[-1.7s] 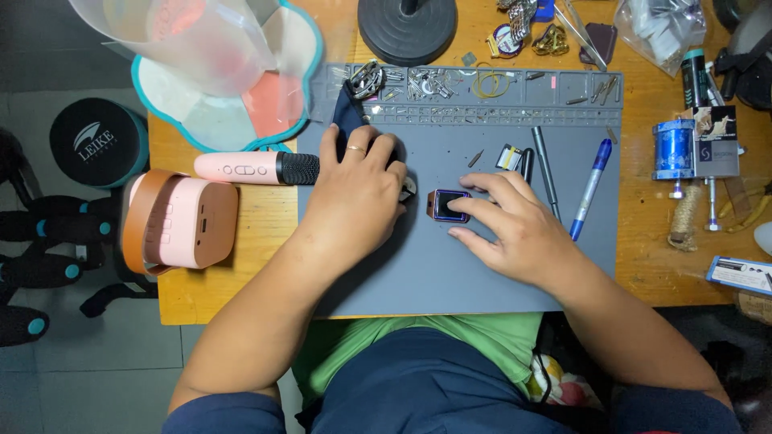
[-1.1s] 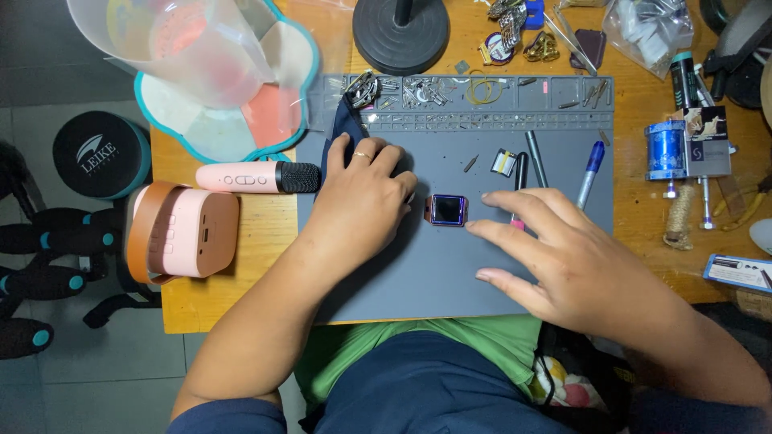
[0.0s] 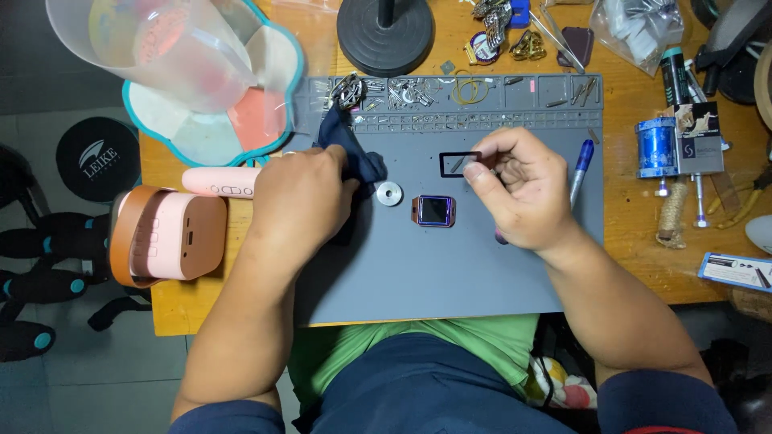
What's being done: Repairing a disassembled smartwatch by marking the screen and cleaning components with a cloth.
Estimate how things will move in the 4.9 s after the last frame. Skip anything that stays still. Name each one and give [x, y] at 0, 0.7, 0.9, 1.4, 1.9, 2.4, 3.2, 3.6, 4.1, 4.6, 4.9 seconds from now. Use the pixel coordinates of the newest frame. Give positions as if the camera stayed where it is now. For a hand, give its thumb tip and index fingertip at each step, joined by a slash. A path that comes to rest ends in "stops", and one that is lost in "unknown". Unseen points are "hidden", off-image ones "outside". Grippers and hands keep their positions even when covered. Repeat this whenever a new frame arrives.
dark blue cleaning cloth: [347, 154] [389, 152] [435, 187] [437, 180] [442, 185] [464, 202] [461, 213] [448, 189] [447, 193] [457, 196] [455, 194]
black-framed watch screen glass: [460, 164] [477, 164] [464, 185] [451, 174] [437, 161] hidden hidden [449, 165] [459, 169] [468, 172] [473, 174]
left hand: [350, 181]/[333, 172] [365, 142]/[364, 139] [400, 179]/[409, 176] [428, 177]/[417, 122] [415, 156]/[415, 141] [438, 190]/[436, 187] [436, 192]/[446, 185] [422, 177]/[429, 164] [422, 168]/[429, 157] [402, 149]/[426, 137] [417, 173]/[444, 169]
right hand: [471, 165]/[474, 157] [487, 172]/[499, 161] [474, 189]/[487, 177] [470, 187]/[488, 170] [448, 199]/[451, 198] [466, 177]/[466, 175] [450, 186]/[466, 191] [474, 175]/[456, 175] [457, 181]/[458, 179] [477, 179]/[490, 164] [494, 161]/[496, 153]

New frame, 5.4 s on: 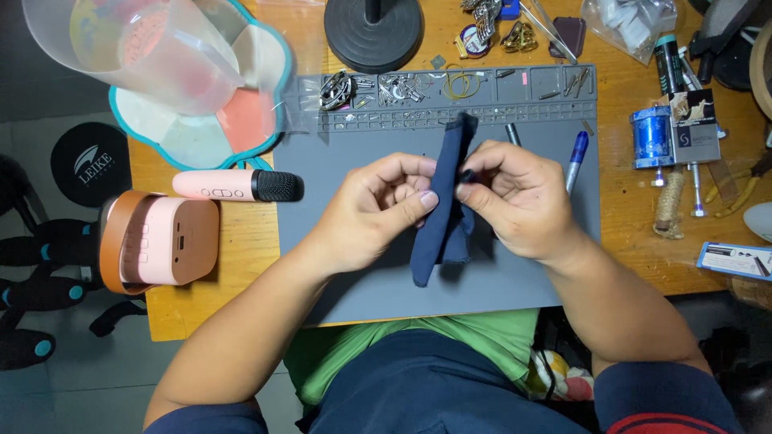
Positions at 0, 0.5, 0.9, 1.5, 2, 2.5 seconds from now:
dark blue cleaning cloth: [445, 203] [427, 182] [439, 197] [446, 214] [435, 190] [440, 199]
left hand: [428, 199]/[441, 170] [419, 176]/[416, 184] [425, 187]/[424, 198] [440, 212]/[431, 221] [428, 184]/[429, 183] [429, 182]/[420, 194]
right hand: [455, 184]/[461, 170] [440, 187]/[442, 190] [450, 174]/[460, 193] [443, 191]/[453, 202] [457, 194]/[455, 188] [446, 183]/[451, 192]

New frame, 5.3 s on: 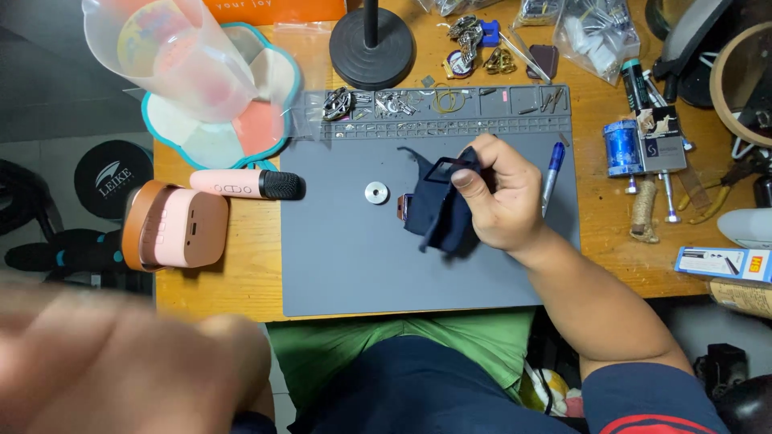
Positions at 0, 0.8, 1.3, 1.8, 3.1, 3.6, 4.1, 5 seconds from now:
dark blue cleaning cloth: [440, 207] [452, 186] [455, 203] [463, 201] [459, 246] [463, 225] [435, 144] [456, 191]
black-framed watch screen glass: [445, 171] [434, 172] [440, 185] [444, 181] [456, 230] [457, 215] [461, 222] hidden
left hand: [168, 150]/[166, 125] [440, 195]/[432, 131] [446, 203]/[445, 153] [452, 196]/[446, 147] [446, 245]/[460, 217] [451, 243]/[455, 193] [462, 251]/[460, 194] [443, 205]/[453, 155]
right hand: [455, 167]/[459, 182] [450, 156]/[455, 176] [454, 155]/[463, 187] [463, 148]/[463, 178] unknown

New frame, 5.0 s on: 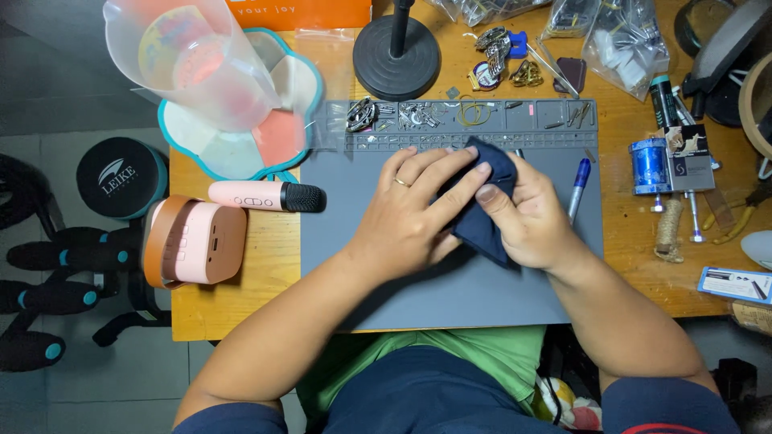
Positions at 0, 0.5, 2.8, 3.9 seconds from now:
dark blue cleaning cloth: [486, 203] [494, 193] [435, 199] [429, 208]
left hand: [472, 217]/[489, 166] [452, 181]/[472, 161] [437, 167]/[447, 171] [427, 171]/[443, 141]
right hand: [479, 184]/[467, 169] [509, 157]/[479, 188] unknown

